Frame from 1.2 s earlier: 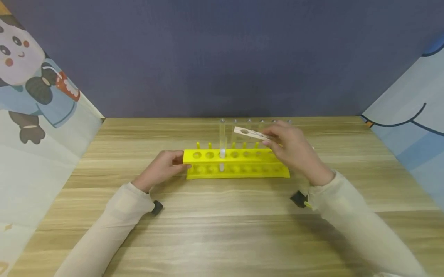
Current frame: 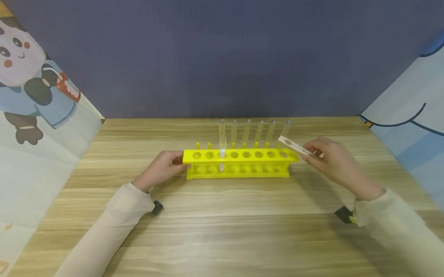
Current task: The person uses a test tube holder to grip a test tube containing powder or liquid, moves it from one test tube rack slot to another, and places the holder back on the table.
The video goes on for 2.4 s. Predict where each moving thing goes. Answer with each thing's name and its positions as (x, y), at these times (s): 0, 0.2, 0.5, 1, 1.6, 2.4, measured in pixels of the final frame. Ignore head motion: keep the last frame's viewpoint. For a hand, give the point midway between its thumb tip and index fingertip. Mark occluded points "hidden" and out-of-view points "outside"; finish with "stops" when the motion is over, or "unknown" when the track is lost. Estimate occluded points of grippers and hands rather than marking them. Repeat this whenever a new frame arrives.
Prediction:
wooden test tube holder: (314, 156) (319, 159) (318, 160) (311, 165) (308, 178) (305, 186)
right hand: (307, 156) (313, 160) (317, 162) (313, 167) (304, 172) (300, 177)

